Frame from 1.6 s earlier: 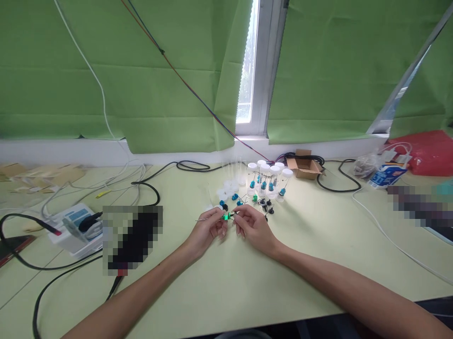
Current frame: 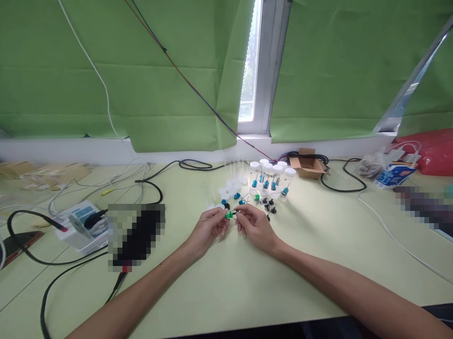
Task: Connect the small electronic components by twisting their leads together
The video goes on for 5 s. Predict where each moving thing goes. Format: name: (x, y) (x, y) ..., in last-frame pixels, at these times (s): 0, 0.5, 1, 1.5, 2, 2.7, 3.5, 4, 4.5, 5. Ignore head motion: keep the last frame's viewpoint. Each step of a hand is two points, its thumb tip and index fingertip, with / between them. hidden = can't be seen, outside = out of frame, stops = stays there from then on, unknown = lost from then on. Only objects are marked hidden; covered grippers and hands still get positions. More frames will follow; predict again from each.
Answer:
right hand: (237, 214)/(234, 213) (240, 213)/(240, 221) (241, 212)/(239, 211) (240, 212)/(238, 216) (240, 211)/(244, 226) (239, 213)/(238, 219) (238, 216)/(235, 211) (240, 213)/(238, 218) (238, 216)/(236, 212) (239, 214)/(237, 216)

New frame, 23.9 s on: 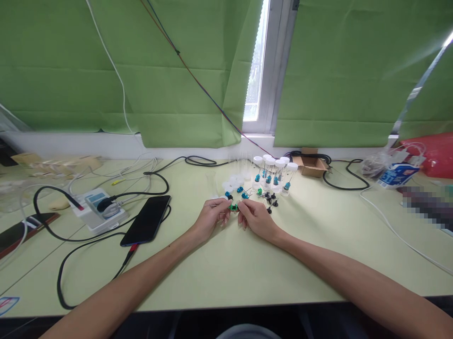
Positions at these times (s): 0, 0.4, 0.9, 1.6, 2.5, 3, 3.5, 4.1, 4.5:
right hand: (239, 202)/(241, 216) (236, 208)/(235, 205) (237, 204)/(236, 212) (238, 205)/(237, 213) (237, 205)/(237, 213) (236, 207)/(236, 212) (236, 208)/(235, 204) (237, 205)/(237, 213) (236, 207)/(236, 210)

